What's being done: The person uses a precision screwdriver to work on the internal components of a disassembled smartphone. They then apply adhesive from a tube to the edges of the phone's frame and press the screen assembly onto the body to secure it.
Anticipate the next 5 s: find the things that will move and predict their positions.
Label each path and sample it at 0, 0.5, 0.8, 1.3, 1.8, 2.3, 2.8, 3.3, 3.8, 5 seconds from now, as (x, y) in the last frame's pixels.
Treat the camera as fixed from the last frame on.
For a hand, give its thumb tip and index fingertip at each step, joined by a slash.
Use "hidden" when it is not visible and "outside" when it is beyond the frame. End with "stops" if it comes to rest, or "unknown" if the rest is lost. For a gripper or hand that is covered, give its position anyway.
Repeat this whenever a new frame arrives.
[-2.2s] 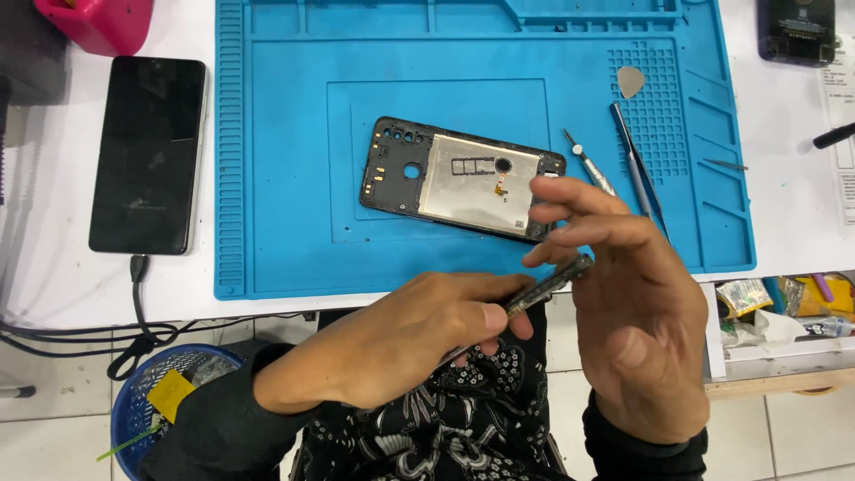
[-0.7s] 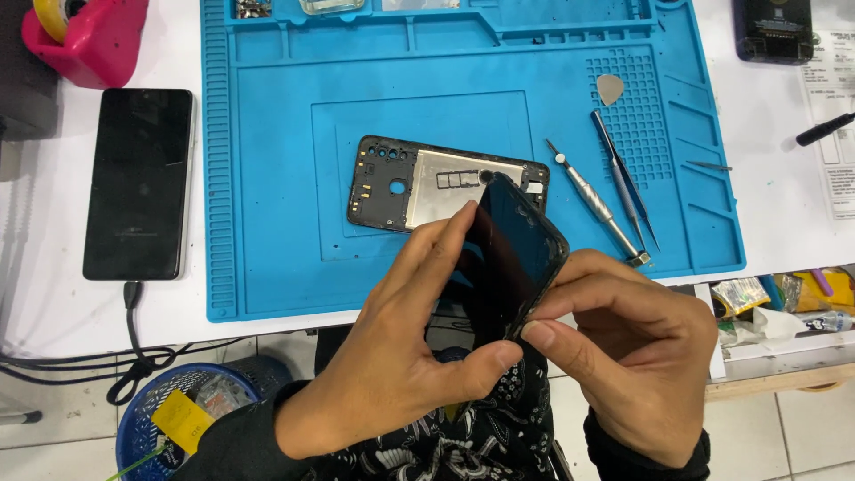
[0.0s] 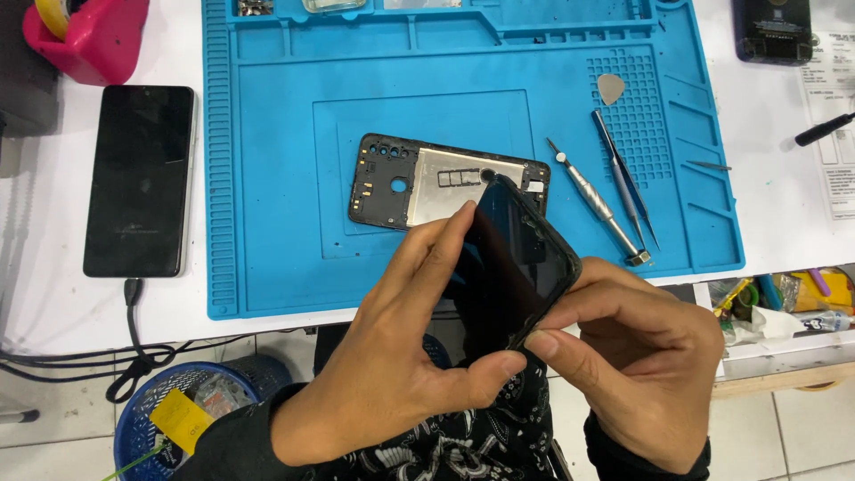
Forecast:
opened smartphone with exposed battery and circuit board: (497, 283) (500, 292) (497, 296) (491, 308) (493, 309) (498, 304) (496, 307) stops
left hand: (514, 356)/(474, 200) (516, 370)/(470, 207) (512, 375)/(465, 211) (498, 368)/(484, 228) (500, 375)/(480, 231) (504, 367)/(475, 223) (498, 367)/(475, 223) (499, 375)/(472, 229) stops
right hand: (528, 323)/(537, 325) (529, 340)/(544, 346) (530, 347)/(542, 350) (521, 342)/(530, 344) (521, 340)/(532, 341) (516, 346)/(528, 345) (512, 348)/(528, 350) (507, 355)/(518, 352) stops

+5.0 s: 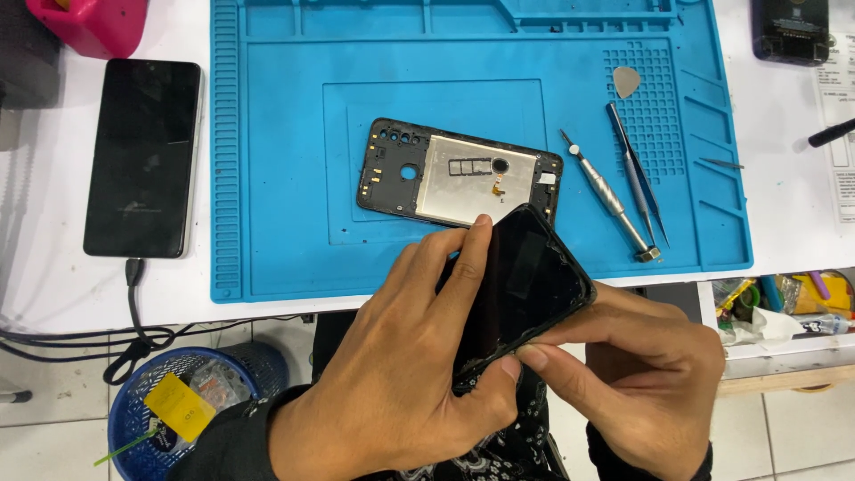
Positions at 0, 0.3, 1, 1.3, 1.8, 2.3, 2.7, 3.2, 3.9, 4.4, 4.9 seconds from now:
opened smartphone with exposed battery and circuit board: (510, 299) (510, 299) (507, 297) (506, 297) (507, 295) (490, 268) (491, 263) (504, 281) (425, 305) (374, 269) (405, 278)
round black fingerprint sensor with flex cable: (500, 166) (500, 166) (500, 166) (500, 166) (500, 166) (500, 166) (500, 166) (500, 166) (500, 166) (505, 162) (534, 203)
left hand: (513, 362)/(485, 216) (513, 360)/(486, 218) (508, 358)/(481, 215) (509, 359)/(481, 215) (508, 360)/(482, 210) (520, 326)/(447, 184) (523, 329)/(457, 177) (531, 350)/(485, 197) (436, 299)/(455, 212) (320, 226)/(413, 195) (374, 248)/(414, 224)
right hand: (520, 344)/(530, 341) (519, 345)/(528, 341) (516, 344)/(526, 342) (516, 344)/(526, 341) (525, 343)/(527, 335) (598, 311)/(589, 291) (537, 297)/(531, 282) (553, 324)/(549, 320) (683, 237)/(658, 227) (510, 168)/(510, 155) (529, 201)/(547, 193)

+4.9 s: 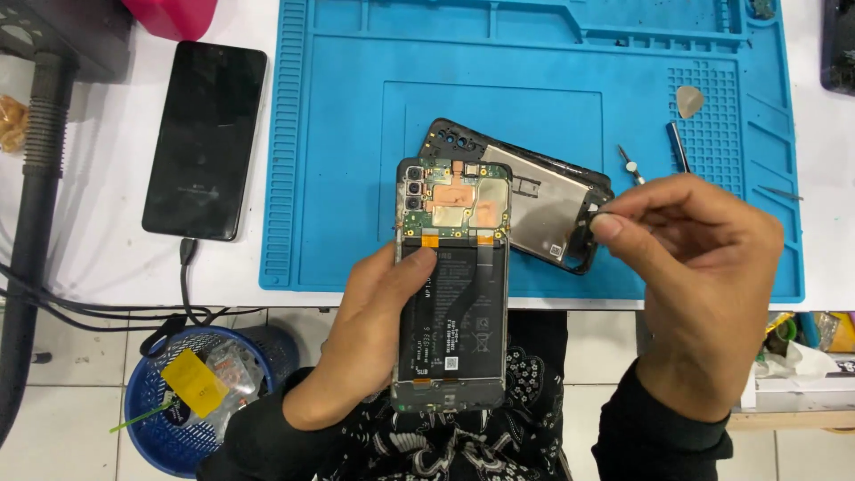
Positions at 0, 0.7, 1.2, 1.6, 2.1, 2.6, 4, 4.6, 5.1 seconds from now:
opened smartphone with exposed battery and circuit board: (452, 285) (508, 279) (508, 280) (509, 283) (513, 286) (517, 289) (498, 274) (520, 276) (407, 270)
round black fingerprint sensor with flex cable: (592, 222) (508, 257) (502, 261) (505, 265) (516, 274) (519, 281) (487, 225) (521, 211) (398, 205)
left hand: (426, 253)/(462, 231) (495, 271)/(506, 219) (490, 269)/(514, 218) (492, 274)/(516, 225) (504, 289)/(523, 237) (501, 291)/(526, 240) (475, 257)/(487, 218) (472, 292)/(505, 205) (409, 344)/(444, 220)
right hand: (585, 218)/(604, 212) (518, 244)/(527, 258) (514, 253)/(525, 264) (519, 260)/(529, 270) (531, 271)/(536, 277) (535, 283)/(541, 288) (546, 322)/(558, 262) (580, 315)/(564, 253) (548, 284)/(546, 244)

